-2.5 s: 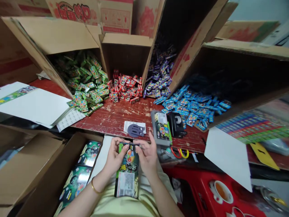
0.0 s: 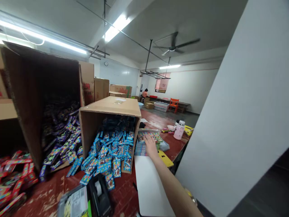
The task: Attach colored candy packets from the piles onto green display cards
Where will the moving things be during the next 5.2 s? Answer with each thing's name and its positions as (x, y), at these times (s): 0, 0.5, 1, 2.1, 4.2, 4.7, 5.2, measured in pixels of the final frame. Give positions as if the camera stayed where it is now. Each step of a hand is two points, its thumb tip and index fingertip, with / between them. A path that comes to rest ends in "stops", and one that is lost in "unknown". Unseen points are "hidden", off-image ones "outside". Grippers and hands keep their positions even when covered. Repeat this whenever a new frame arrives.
green and black candy card pack: (76, 205) (76, 205) (76, 205) outside outside outside hidden
blue candy packet: hidden hidden hidden hidden hidden (128, 167) outside
right hand: (148, 142)/(144, 136) (140, 141)/(143, 135) (126, 202)/(124, 201) outside outside (129, 161)/(133, 164) (78, 205)/(74, 214)

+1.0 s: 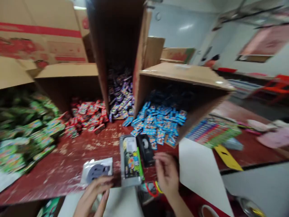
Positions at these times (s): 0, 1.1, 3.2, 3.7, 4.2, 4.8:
green and black candy card pack: (131, 158) (134, 177) (116, 174) (105, 182) (102, 215) (112, 199)
blue candy packet: hidden hidden hidden (161, 140) (124, 152) (124, 162)
right hand: (158, 163)/(156, 161) (140, 167)/(144, 175) (120, 179)/(121, 167) (164, 136)/(166, 140) (127, 146)/(125, 149) (116, 157)/(119, 155)

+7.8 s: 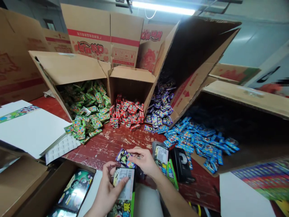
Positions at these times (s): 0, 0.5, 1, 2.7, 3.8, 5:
green and black candy card pack: (123, 194) (118, 188) hidden (121, 186) (118, 211) outside
red candy packet: (135, 127) (135, 129) (142, 145) hidden hidden hidden
green candy packet: hidden hidden hidden (121, 135) (127, 173) hidden
left hand: (126, 177)/(116, 165) (121, 180)/(111, 169) unknown
right hand: (129, 159)/(128, 151) (131, 134)/(137, 130) (142, 139)/(141, 140) (122, 136)/(121, 133) (126, 182)/(126, 172) (126, 176)/(125, 177)

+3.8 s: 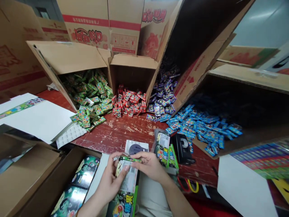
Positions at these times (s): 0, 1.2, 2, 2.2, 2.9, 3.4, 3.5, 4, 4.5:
green and black candy card pack: (124, 190) (122, 195) (124, 194) (125, 191) (126, 192) (118, 183) (120, 181) (123, 189) (125, 190)
left hand: (126, 166)/(121, 154) (123, 160)/(123, 163) (129, 168)/(124, 155) (129, 167)/(124, 154) (127, 167)/(128, 165) (124, 152)/(122, 151) (127, 152)/(125, 151) (128, 159)/(126, 158) (129, 160)/(127, 160)
right hand: (131, 166)/(130, 158) (131, 162)/(129, 162) (130, 170)/(132, 162) (131, 172)/(134, 157) (133, 168)/(131, 169) (140, 146)/(140, 145) (139, 147)/(140, 147) (141, 152)/(141, 152) (139, 153)/(135, 142)

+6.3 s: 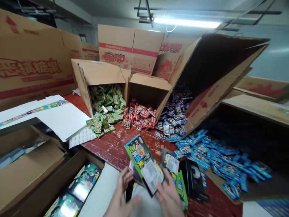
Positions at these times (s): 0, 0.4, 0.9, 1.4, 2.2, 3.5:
green and black candy card pack: (144, 164) (125, 194) (117, 212) outside outside outside
left hand: (137, 190)/(129, 167) (128, 180)/(116, 154) (122, 181)/(120, 180) (125, 184)/(124, 180) (129, 179)/(129, 178) (134, 193)/(128, 184)
right hand: (158, 184)/(162, 168) (137, 196)/(157, 169) (131, 188)/(141, 173) (131, 187)/(144, 169) (139, 186)/(149, 168) (134, 181)/(138, 182)

